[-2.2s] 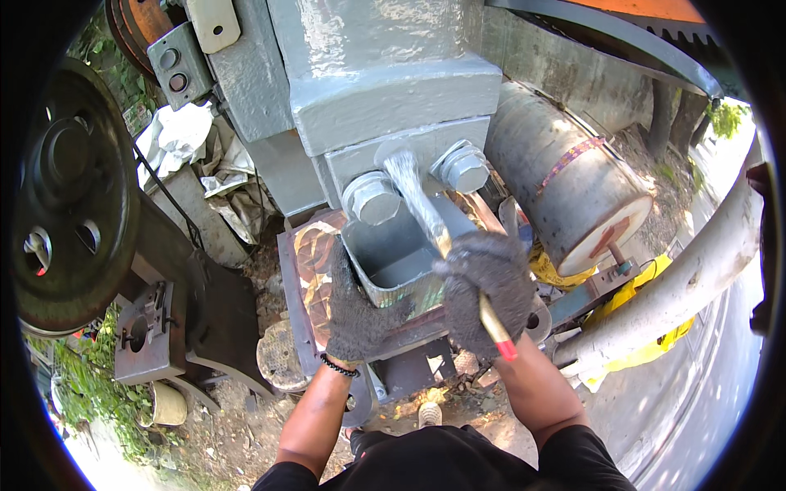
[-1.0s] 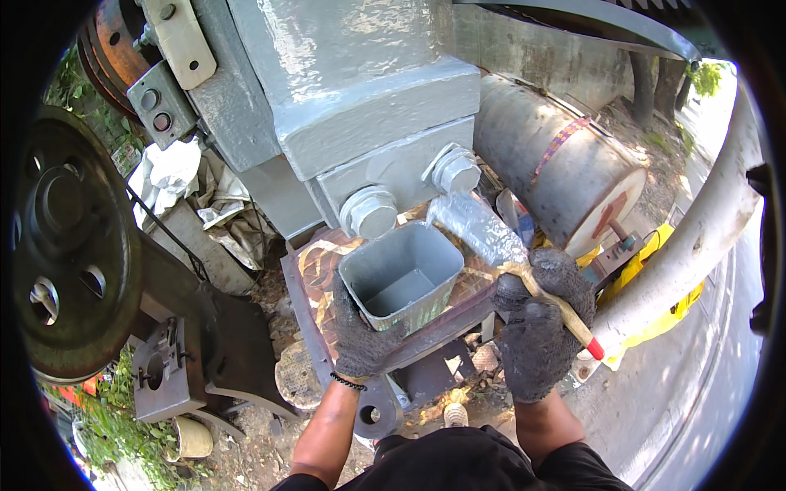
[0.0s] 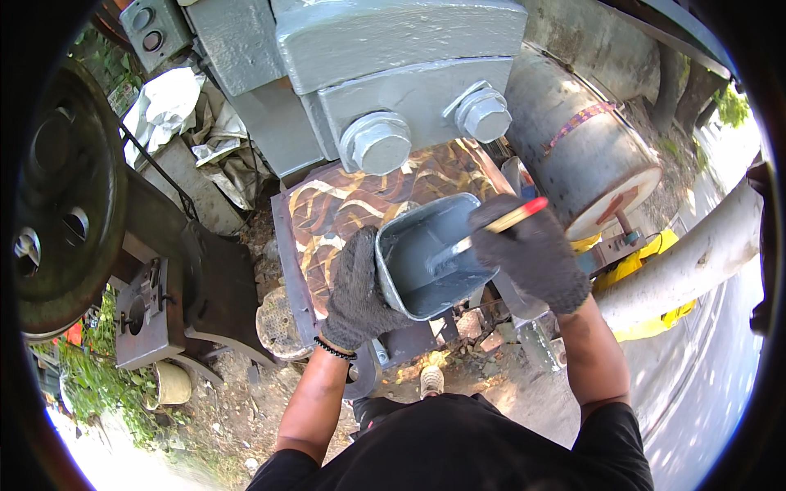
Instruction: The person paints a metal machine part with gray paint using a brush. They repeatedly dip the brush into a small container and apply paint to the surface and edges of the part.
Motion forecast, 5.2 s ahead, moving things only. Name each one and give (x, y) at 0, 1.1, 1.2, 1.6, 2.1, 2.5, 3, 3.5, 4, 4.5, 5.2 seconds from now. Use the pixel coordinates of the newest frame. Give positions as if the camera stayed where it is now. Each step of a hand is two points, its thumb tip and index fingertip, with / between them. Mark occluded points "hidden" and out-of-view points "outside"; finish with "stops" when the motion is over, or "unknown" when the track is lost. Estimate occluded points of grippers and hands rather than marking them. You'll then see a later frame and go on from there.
wooden paintbrush with red tip: (473, 241) (513, 239) (514, 239) (523, 239) (504, 190) (546, 150) (573, 144) (467, 187) (400, 216) (401, 202) (430, 197)
small rectangular container of gray paint: (434, 258) (435, 251) (432, 251) (422, 248) (420, 231) (427, 228) (440, 221) (416, 224) (402, 227) (389, 231) (392, 232)
left hand: (420, 313)/(377, 236) (419, 305)/(382, 233) (421, 307)/(377, 232) (419, 306)/(358, 227) (422, 276)/(356, 200) (425, 273)/(360, 197) (436, 265)/(367, 185) (427, 275)/(360, 194) unknown
right hand: (480, 228)/(475, 218) (520, 250)/(524, 227) (524, 249)/(527, 225) (534, 244)/(538, 240) (499, 217)/(511, 201) (544, 173)/(550, 149) (581, 160)/(582, 147) (454, 239)/(460, 192) (401, 293)/(379, 251) (399, 269)/(394, 215) (413, 253)/(409, 233)

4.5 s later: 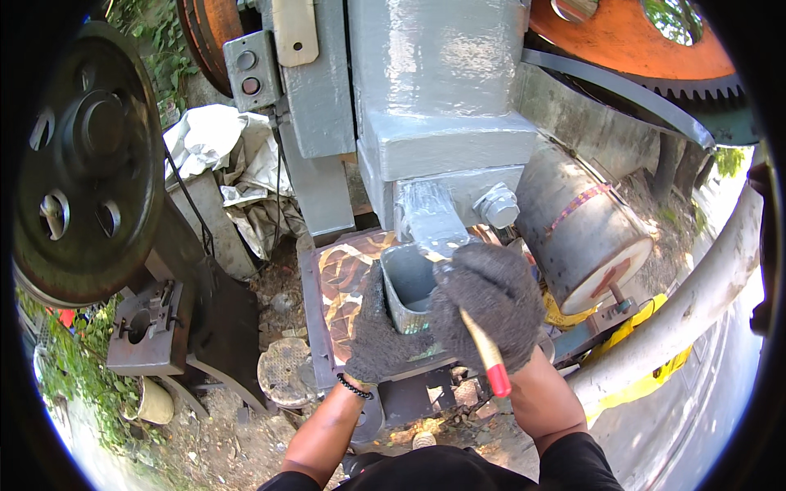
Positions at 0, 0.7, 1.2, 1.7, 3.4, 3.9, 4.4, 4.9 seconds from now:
wooden paintbrush with red tip: (445, 264) (463, 263) (498, 255) (485, 301) (469, 320) (519, 266) (544, 237) (536, 270)
small rectangular container of gray paint: (415, 292) (418, 293) (429, 295) (421, 293) (413, 307) (406, 304) (455, 290) (482, 275)
left hand: (436, 331)/(391, 266) (433, 331)/(386, 266) (430, 333)/(382, 268) (424, 333)/(378, 273) (414, 335)/(387, 285) (405, 347)/(375, 294) (454, 335)/(408, 274) (484, 311)/(435, 246)
right hand: (436, 312)/(442, 271) (446, 302)/(450, 284) (494, 282)/(507, 264) (479, 325)/(483, 306) (457, 349)/(461, 333) (510, 287)/(524, 265) (545, 261)/(550, 234) (543, 297)/(537, 290)

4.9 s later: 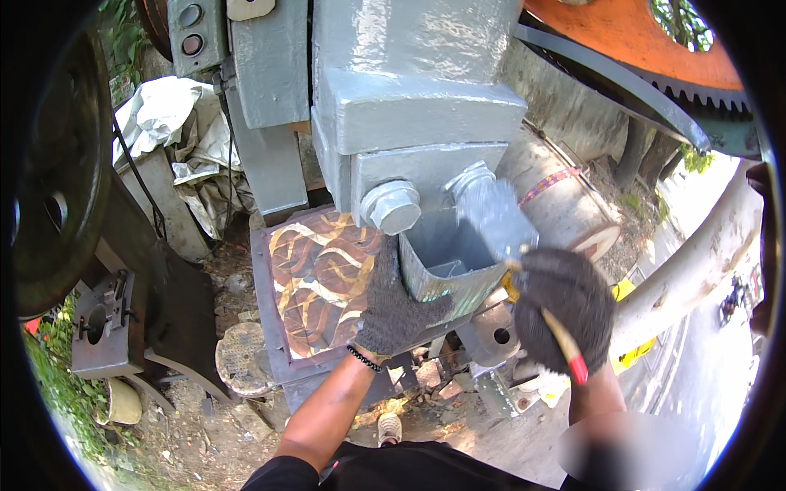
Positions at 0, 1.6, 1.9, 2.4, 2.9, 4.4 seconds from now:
wooden paintbrush with red tip: (518, 264) (487, 287) (467, 266) (453, 280) (430, 293) (403, 306)
small rectangular container of gray paint: (448, 260) (445, 264) (441, 260) (409, 263) (401, 259) (374, 315)
left hand: (450, 299)/(397, 228) (452, 316)/(395, 233) (446, 314)/(385, 236) (414, 308)/(360, 243) (402, 302)/(352, 241) (359, 364)/(326, 284)
right hand: (524, 293)/(520, 288) (480, 356)/(465, 325) (459, 321)/(448, 292) (447, 326)/(446, 306) (430, 332)/(426, 305) (392, 316)/(395, 300)

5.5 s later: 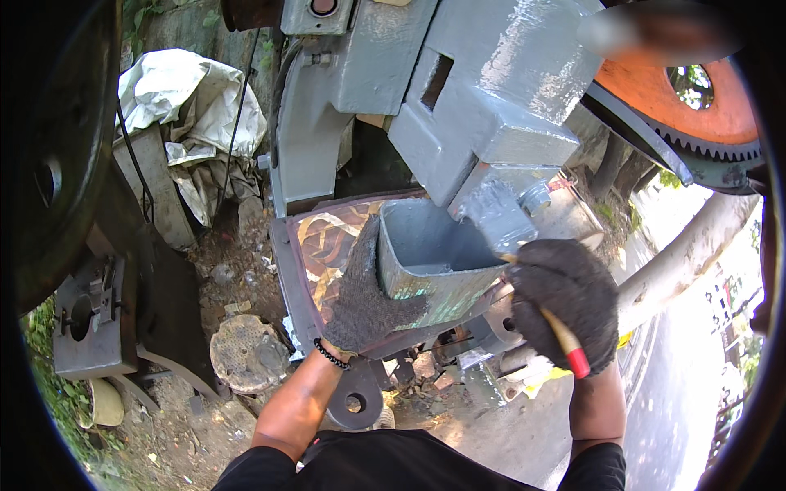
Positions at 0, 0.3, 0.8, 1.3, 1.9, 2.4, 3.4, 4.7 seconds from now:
wooden paintbrush with red tip: (518, 258) (501, 275) (509, 269) (499, 283) (569, 232) (543, 257) (455, 295) (487, 285)
small rectangular container of gray paint: (440, 260) (428, 260) (433, 261) (433, 261) (440, 264) (439, 266) (424, 271) (430, 276)
left hand: (423, 301)/(379, 221) (423, 308)/(379, 227) (424, 304)/(377, 225) (426, 308)/(379, 228) (425, 309)/(377, 232) (424, 308)/(378, 232) (415, 309)/(376, 238) (439, 314)/(381, 246)
right hand: (515, 305)/(512, 281) (496, 324)/(486, 296) (506, 313)/(497, 293) (493, 314)/(489, 298) (565, 242)/(573, 220) (514, 281)/(522, 250) (446, 338)/(443, 318) (474, 336)/(483, 313)

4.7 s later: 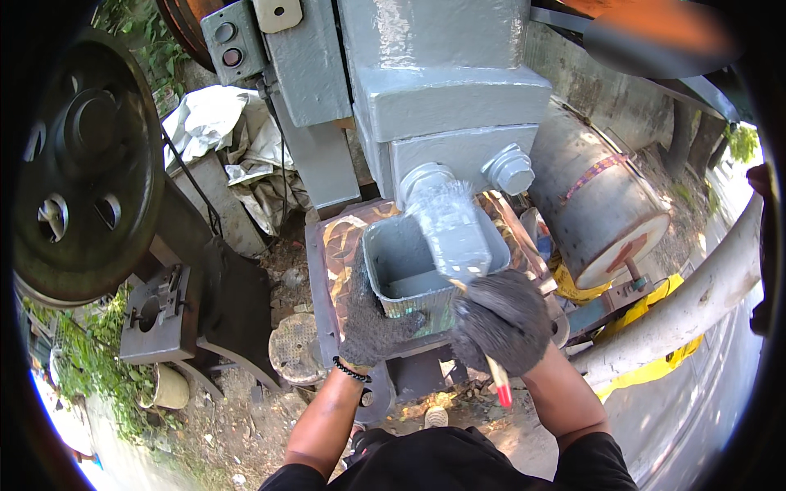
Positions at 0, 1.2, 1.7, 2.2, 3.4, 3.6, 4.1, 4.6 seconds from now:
wooden paintbrush with red tip: (467, 282) (438, 302) (405, 305) (413, 292) (395, 289) (378, 297) (405, 297) (409, 294)
small rectangular container of gray paint: (424, 273) (431, 265) (420, 262) (427, 269) (421, 265) (420, 266) (399, 303) (394, 300)
left hand: (428, 313)/(376, 244) (424, 306)/(384, 232) (416, 308)/(375, 232) (414, 321)/(391, 237) (403, 315)/(383, 225) (403, 314)/(385, 225) (368, 340)/(369, 253) (364, 338)/(360, 250)
right hand: (453, 340)/(455, 314) (437, 342)/(425, 327) (402, 354)/(379, 324) (393, 348)/(371, 303) (375, 327)/(364, 291) (358, 337)/(354, 305) (390, 310)/(404, 287) (402, 308)/(405, 279)

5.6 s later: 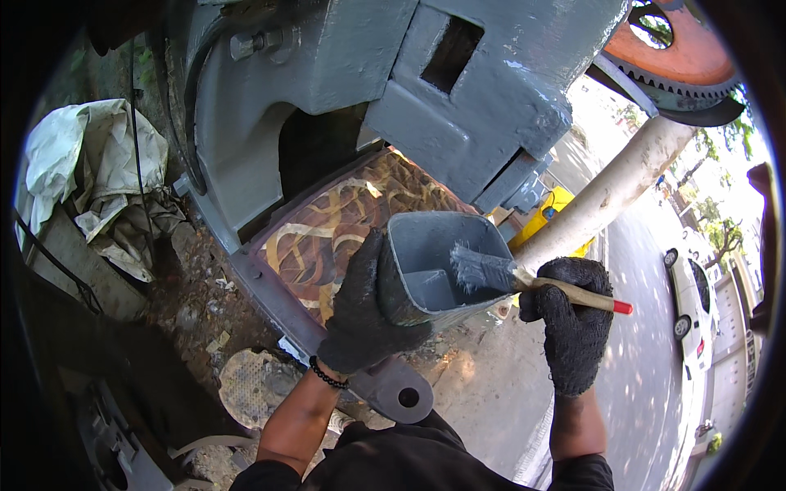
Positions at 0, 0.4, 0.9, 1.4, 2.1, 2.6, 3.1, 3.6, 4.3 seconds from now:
wooden paintbrush with red tip: (531, 282) (524, 281) (585, 228) (561, 254) (551, 254) (502, 310) (514, 316) (489, 295) (507, 297)
small rectangular container of gray paint: (445, 268) (445, 270) (454, 268) (451, 271) (440, 276) (426, 279) (427, 285) (425, 276) (429, 272)
left hand: (429, 329)/(379, 233) (427, 331)/(380, 238) (431, 321)/(391, 232) (430, 328)/(386, 237) (419, 326)/(376, 243) (412, 330)/(362, 250) (413, 332)/(366, 256) (415, 324)/(370, 250) (425, 322)/(370, 248)
right hand: (542, 288)/(547, 281) (553, 263)/(546, 264) (613, 244)/(604, 236) (570, 276)/(579, 256) (536, 297)/(546, 273) (491, 349)/(504, 327) (505, 353)/(513, 333) (486, 335)/(491, 306) (499, 336)/(514, 306)

